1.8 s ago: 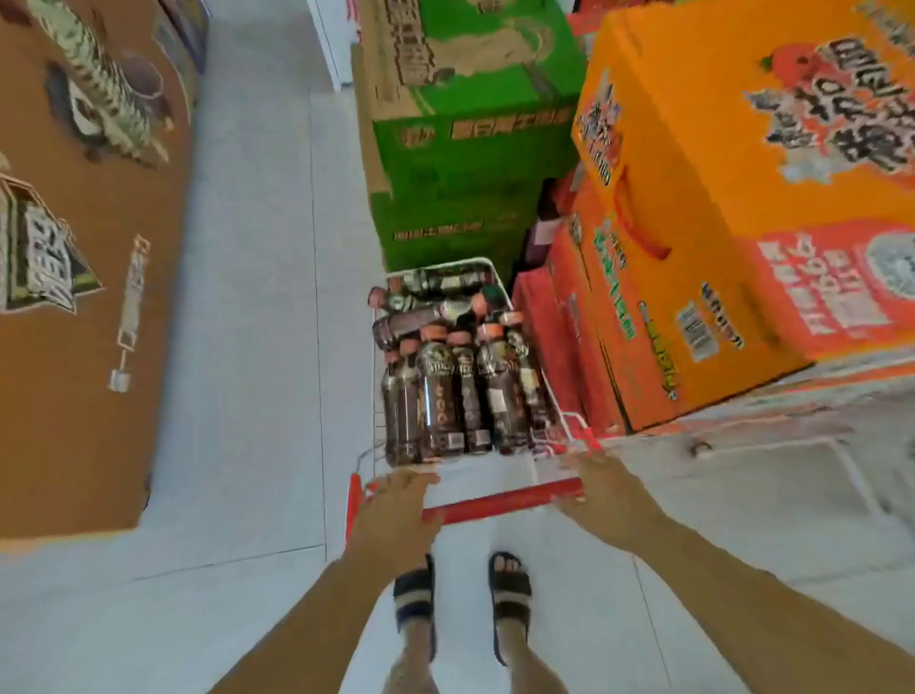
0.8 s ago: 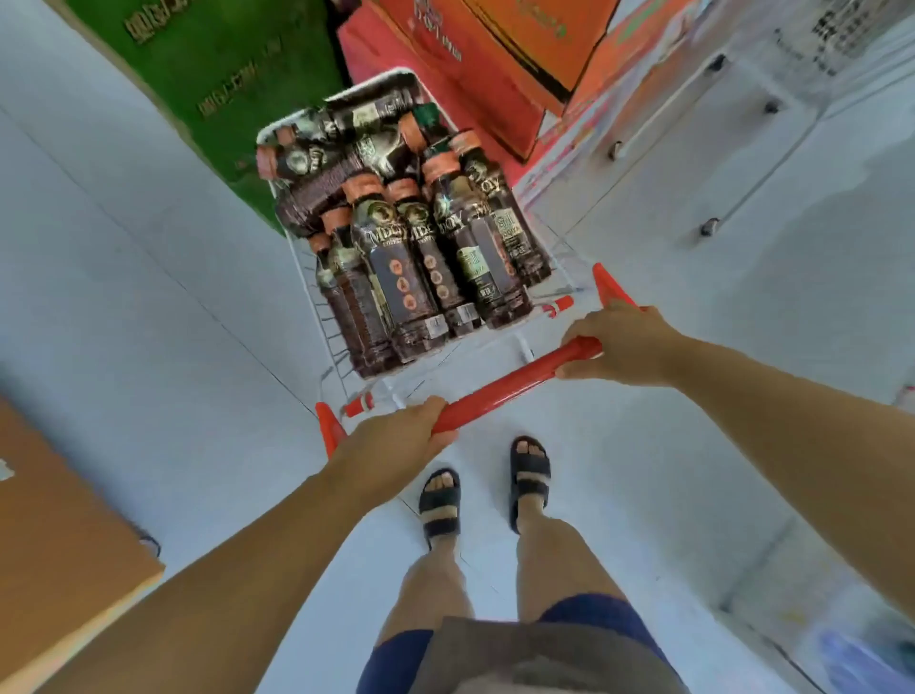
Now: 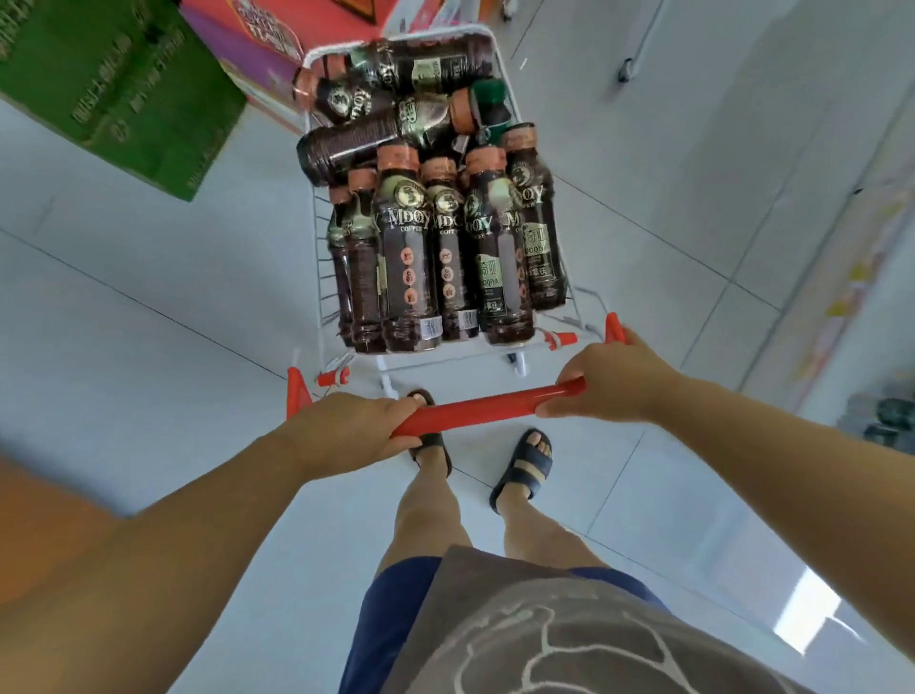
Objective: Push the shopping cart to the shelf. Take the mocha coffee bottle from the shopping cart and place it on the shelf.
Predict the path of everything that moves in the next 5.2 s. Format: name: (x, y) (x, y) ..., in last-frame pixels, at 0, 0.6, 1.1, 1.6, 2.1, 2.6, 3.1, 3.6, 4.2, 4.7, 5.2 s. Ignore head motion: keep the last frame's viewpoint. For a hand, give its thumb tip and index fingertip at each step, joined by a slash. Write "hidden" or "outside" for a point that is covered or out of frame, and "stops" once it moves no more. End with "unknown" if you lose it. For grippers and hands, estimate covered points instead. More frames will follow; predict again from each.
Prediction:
shopping cart with red handle: (440, 279) (685, 228) outside outside outside outside outside outside outside stops
mocha coffee bottle: (497, 246) (738, 228) outside outside outside outside outside outside outside outside hidden
mocha coffee bottle: (407, 250) (648, 185) (890, 104) outside outside outside outside outside outside outside hidden
mocha coffee bottle: (450, 250) (677, 214) (900, 144) outside outside outside outside outside outside hidden hidden
mocha coffee bottle: (366, 262) (656, 174) outside outside outside outside outside outside outside outside hidden
mocha coffee bottle: (535, 217) (766, 228) outside outside outside outside outside outside outside hidden hidden
mocha coffee bottle: (386, 136) (722, 81) outside outside outside outside outside outside outside outside hidden
mocha coffee bottle: (343, 96) (698, 30) outside outside outside outside outside outside outside outside hidden
left hand: (422, 433)/(425, 401) (572, 345)/(575, 320) (769, 238)/(769, 218) outside/(899, 118) outside outside outside outside outside outside unknown
right hand: (534, 397)/(562, 398) (666, 370)/(676, 371) (830, 276)/(847, 302) outside outside outside outside outside outside outside unknown

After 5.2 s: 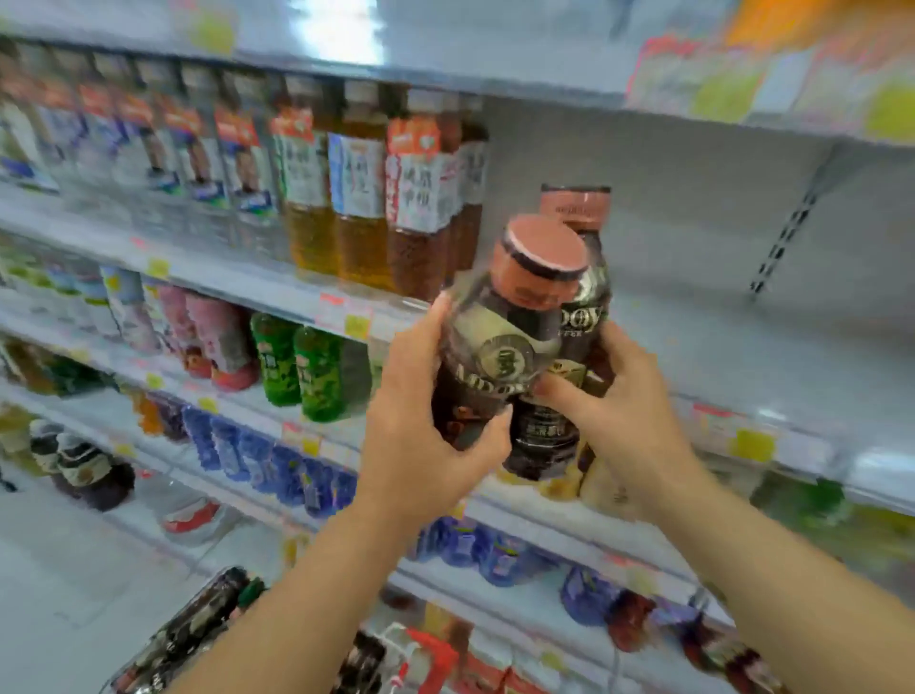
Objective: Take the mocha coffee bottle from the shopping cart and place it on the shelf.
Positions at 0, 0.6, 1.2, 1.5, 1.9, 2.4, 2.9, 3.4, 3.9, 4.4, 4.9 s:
mocha coffee bottle: (565, 336) outside (876, 265) (853, 259) (867, 260) (887, 262) (887, 262) (887, 262) outside outside outside
mocha coffee bottle: (500, 336) (885, 328) (850, 281) (842, 274) outside outside outside outside (885, 293) (897, 282) hidden
left hand: (503, 397)/(452, 292) (810, 365)/(906, 266) (795, 325)/(843, 230) (781, 320)/(834, 229) outside (857, 329)/(833, 287) (772, 357)/(750, 323) (837, 358)/(841, 309) (848, 343)/(835, 293) (855, 330)/(855, 290) (501, 497)/(512, 487)
right hand: (519, 379)/(538, 338) outside (847, 276)/(871, 247) (817, 287)/(841, 268) (896, 381)/(897, 314) outside (899, 337)/outside (895, 328)/outside (859, 307)/(882, 291) (880, 310)/(899, 303) (540, 529)/(520, 515)

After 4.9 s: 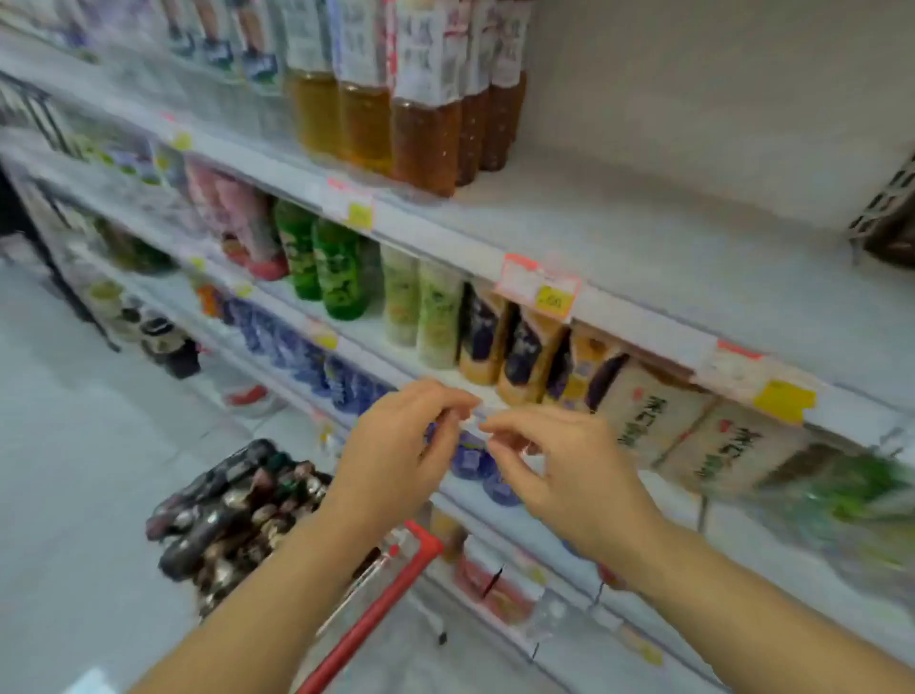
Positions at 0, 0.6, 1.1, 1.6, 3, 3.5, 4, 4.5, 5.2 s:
mocha coffee bottle: hidden (257, 559) (270, 563) (292, 483) outside outside outside stops
mocha coffee bottle: hidden (217, 603) (231, 598) (253, 513) outside outside outside outside outside
left hand: (456, 407)/(474, 401) (210, 614)/(213, 586) (266, 607)/(200, 590) (286, 528)/(216, 491) outside outside outside outside (841, 298)/(857, 276)
right hand: (489, 445)/(473, 429) (273, 577)/(292, 537) (275, 592)/(300, 543) (322, 513)/(313, 476) outside outside outside outside (835, 333)/(814, 306)

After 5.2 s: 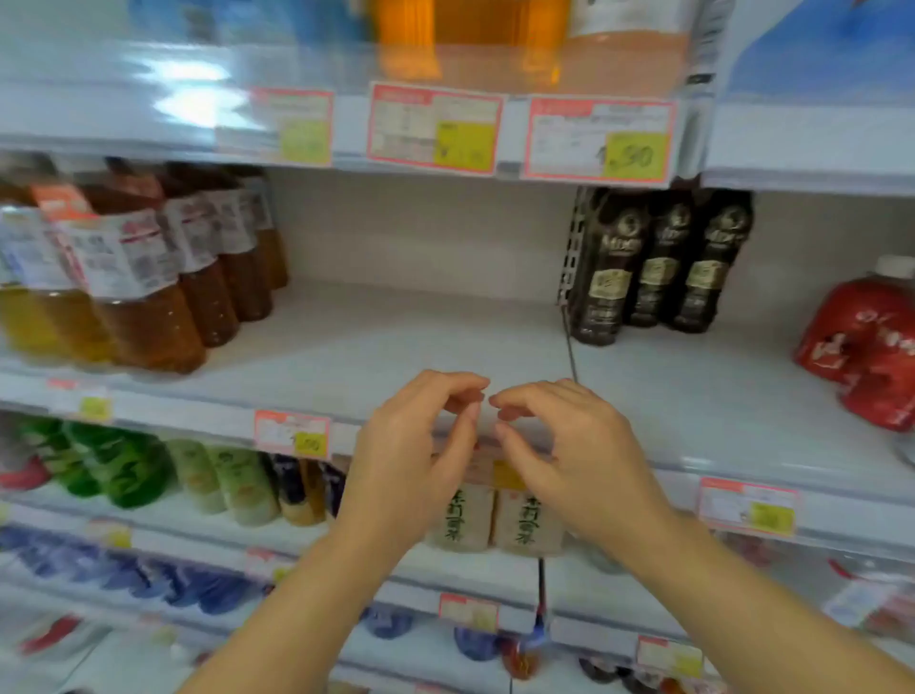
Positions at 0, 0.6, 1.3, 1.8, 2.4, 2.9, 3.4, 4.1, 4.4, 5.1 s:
mocha coffee bottle: hidden outside outside outside (267, 318) (673, 305) (699, 303) (695, 274) (685, 282) (665, 298)
mocha coffee bottle: outside outside outside outside (64, 303) (553, 325) (556, 311) (598, 318) (714, 336) (710, 311)
left hand: (482, 400)/(494, 377) outside outside outside (145, 401)/(75, 357) (567, 385)/(556, 315) (580, 331)/(563, 295) (611, 331)/(598, 285) (702, 344)/(686, 297) (658, 373)/(665, 320)
right hand: (495, 424)/(484, 403) outside outside outside (250, 428)/(283, 336) (623, 379)/(683, 302) (668, 318)/(707, 288) (633, 360)/(644, 300) (670, 373)/(698, 321) (686, 335)/(724, 303)

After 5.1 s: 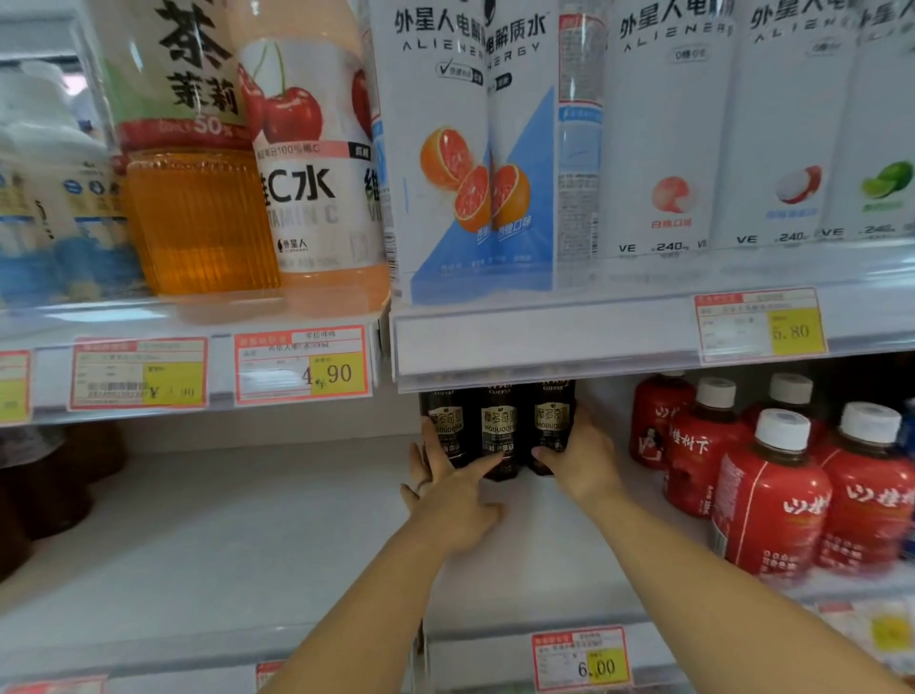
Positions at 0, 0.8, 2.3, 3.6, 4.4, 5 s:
mocha coffee bottle: (550, 422) (546, 400) stops
mocha coffee bottle: hidden hidden outside outside (512, 453) (534, 449)
mocha coffee bottle: hidden hidden outside outside (427, 502) (443, 456)
left hand: (507, 502)/(507, 443) outside/(247, 647) outside outside (423, 537)/(409, 445) (472, 439)/(432, 392)
right hand: (534, 450)/(561, 412) (287, 685)/(280, 644) outside outside (492, 476)/(507, 409) (516, 501)/(527, 449)

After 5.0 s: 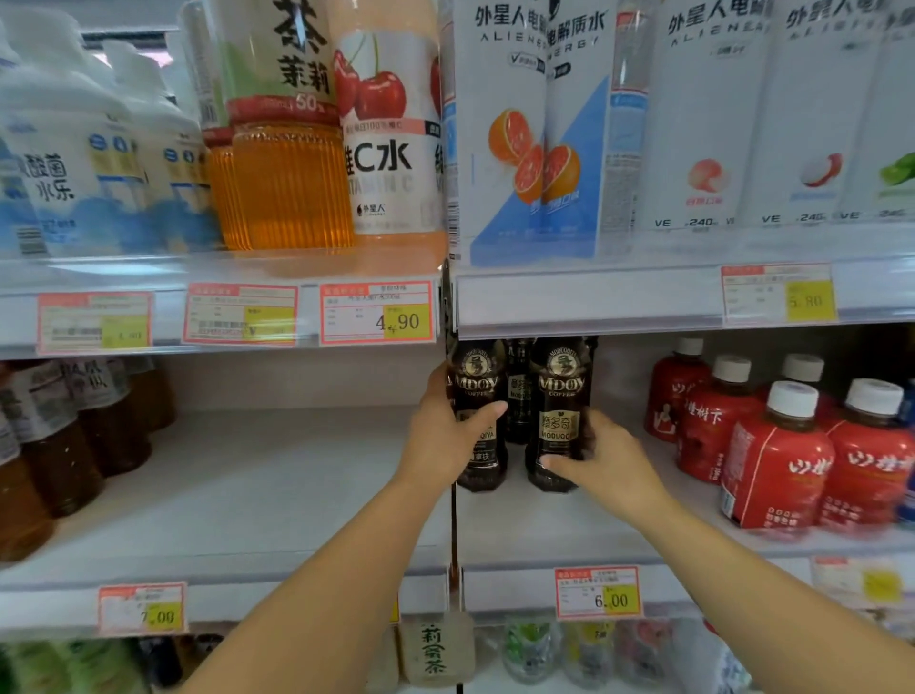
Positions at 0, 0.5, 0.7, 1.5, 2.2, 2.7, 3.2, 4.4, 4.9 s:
mocha coffee bottle: (559, 412) (535, 408) (535, 407) (518, 410) stops
mocha coffee bottle: (479, 412) (477, 408) (475, 408) (443, 417) stops
left hand: (504, 399)/(467, 358) (483, 447)/(468, 405) (482, 446)/(469, 405) outside/(164, 663) outside outside outside outside outside
right hand: (540, 459)/(551, 414) (523, 452)/(539, 410) (520, 449)/(537, 411) outside/(141, 692) outside outside outside outside outside

